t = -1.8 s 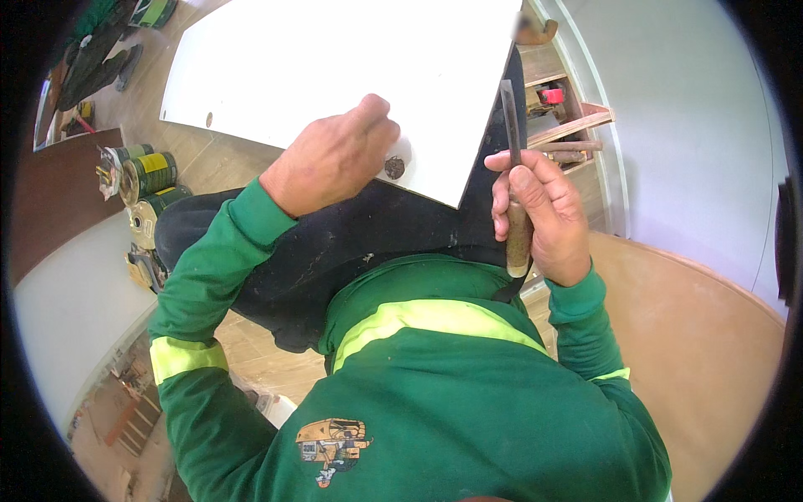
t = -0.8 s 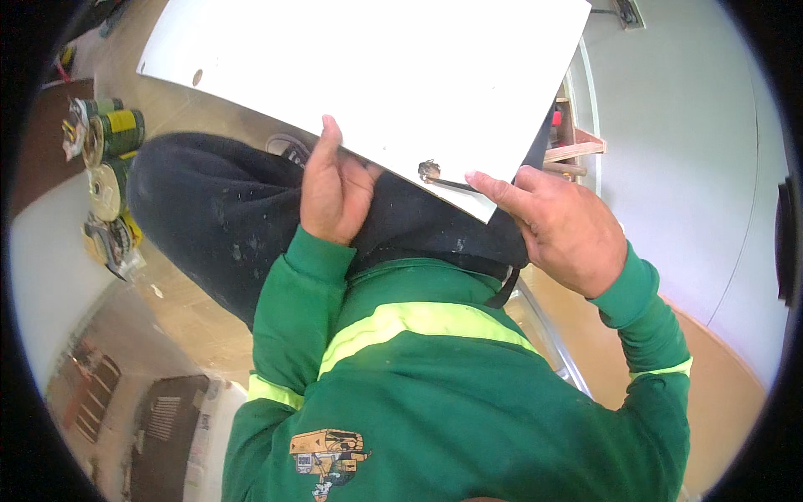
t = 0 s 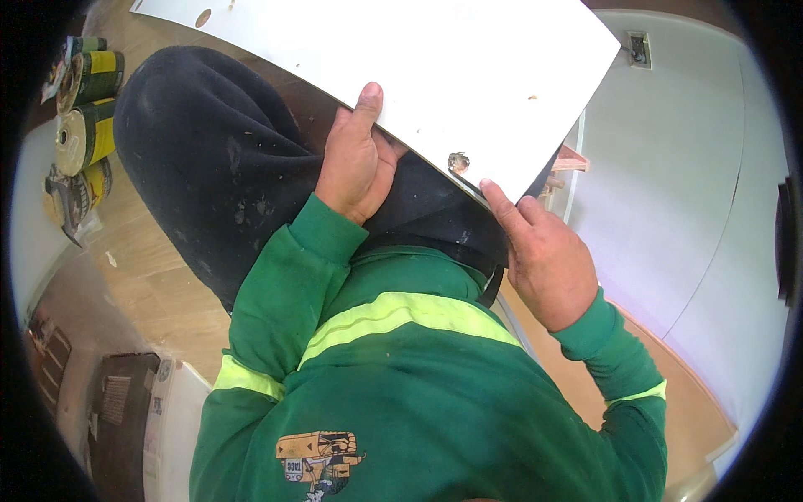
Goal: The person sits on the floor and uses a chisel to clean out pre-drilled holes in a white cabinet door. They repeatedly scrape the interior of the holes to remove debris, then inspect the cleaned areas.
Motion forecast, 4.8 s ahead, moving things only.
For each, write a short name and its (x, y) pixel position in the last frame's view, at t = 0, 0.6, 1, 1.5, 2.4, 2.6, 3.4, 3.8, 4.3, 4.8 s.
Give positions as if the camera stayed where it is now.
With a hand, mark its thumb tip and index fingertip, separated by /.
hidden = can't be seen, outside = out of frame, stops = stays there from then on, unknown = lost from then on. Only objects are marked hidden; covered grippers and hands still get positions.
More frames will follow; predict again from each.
white cabinet door: (414, 38) (414, 31) (413, 23) (401, 18) (400, 13) (398, 15) stops
chisel with wooden handle: (506, 218) (483, 218) (496, 214) (512, 211) (511, 224) (502, 230) (503, 234) (487, 239) (513, 219) (499, 226)
left hand: (369, 82)/(393, 74) (376, 77)/(392, 70) (378, 74)/(395, 66) (368, 73)/(390, 67) (380, 73)/(387, 66) stops
right hand: (519, 241)/(489, 183) (489, 243)/(483, 180) (491, 222)/(491, 174) (513, 221)/(490, 177) (499, 217)/(487, 181) (490, 218)/(480, 182) (495, 217)/(480, 170) (477, 210)/(466, 161) (507, 203)/(478, 161) (481, 198)/(467, 154)

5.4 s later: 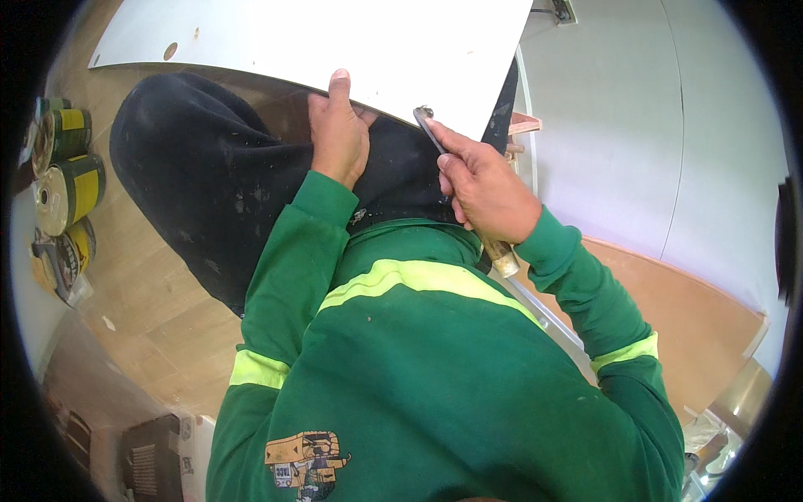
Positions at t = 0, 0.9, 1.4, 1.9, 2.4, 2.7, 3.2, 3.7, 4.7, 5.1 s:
white cabinet door: (351, 20) (337, 56) (281, 74) (320, 55) (348, 44) (347, 46) (353, 41) (358, 33) stops
chisel with wooden handle: (460, 183) (522, 128) (506, 150) (466, 197) (460, 178) (454, 176) (447, 187) (436, 192) (438, 187) (455, 168)
left hand: (339, 73)/(344, 72) (254, 121)/(277, 98) (171, 200)/(203, 163) (242, 125)/(277, 92) (314, 95)/(346, 73) (308, 97)/(345, 75) (312, 97)/(346, 75) (314, 91)/(343, 72) stops
right hand: (442, 161)/(423, 124) (529, 124)/(489, 101) (515, 151)/(466, 134) (465, 202)/(426, 165) (468, 179)/(415, 151) (456, 180)/(411, 151) (442, 186)/(404, 150) (418, 189)/(398, 153) (422, 180)/(394, 147) (442, 164)/(402, 139)

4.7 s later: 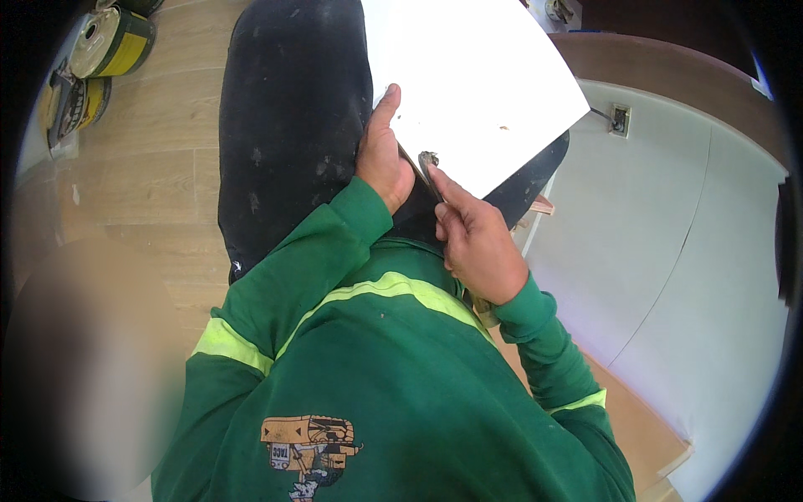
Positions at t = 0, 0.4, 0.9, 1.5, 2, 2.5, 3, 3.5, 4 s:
white cabinet door: (452, 56) (454, 53) (452, 57) (454, 54) (455, 62) (455, 61) (452, 65) (454, 70) (453, 74)
chisel with wooden handle: (453, 228) (478, 219) (468, 222) (485, 200) (464, 221) (484, 203) (486, 198) (483, 201) (478, 203)
right hand: (442, 215)/(432, 173) (468, 210)/(443, 170) (460, 209)/(435, 168) (473, 196)/(439, 164) (455, 211)/(432, 169) (482, 202)/(438, 169) (483, 200)/(441, 166) (485, 203)/(440, 164) (472, 203)/(436, 166)

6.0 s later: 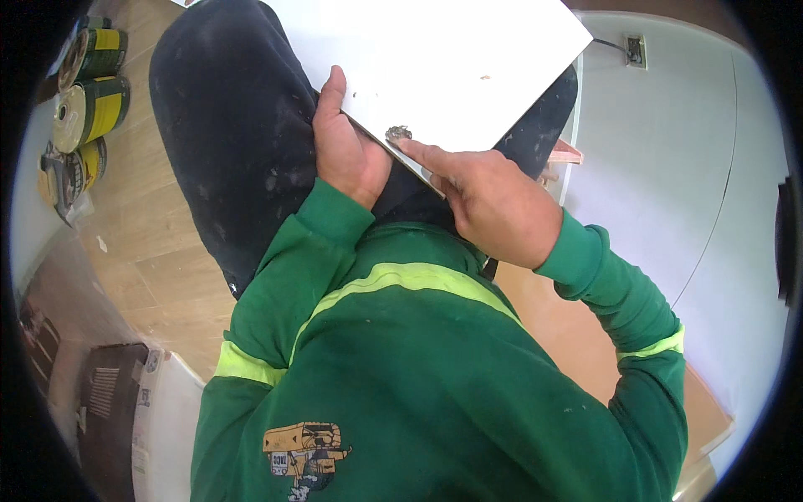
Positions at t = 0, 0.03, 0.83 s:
chisel with wooden handle: (459, 193) (460, 191) (475, 178)
right hand: (454, 177)/(404, 139) (451, 177)/(404, 137) (459, 158)/(437, 121)

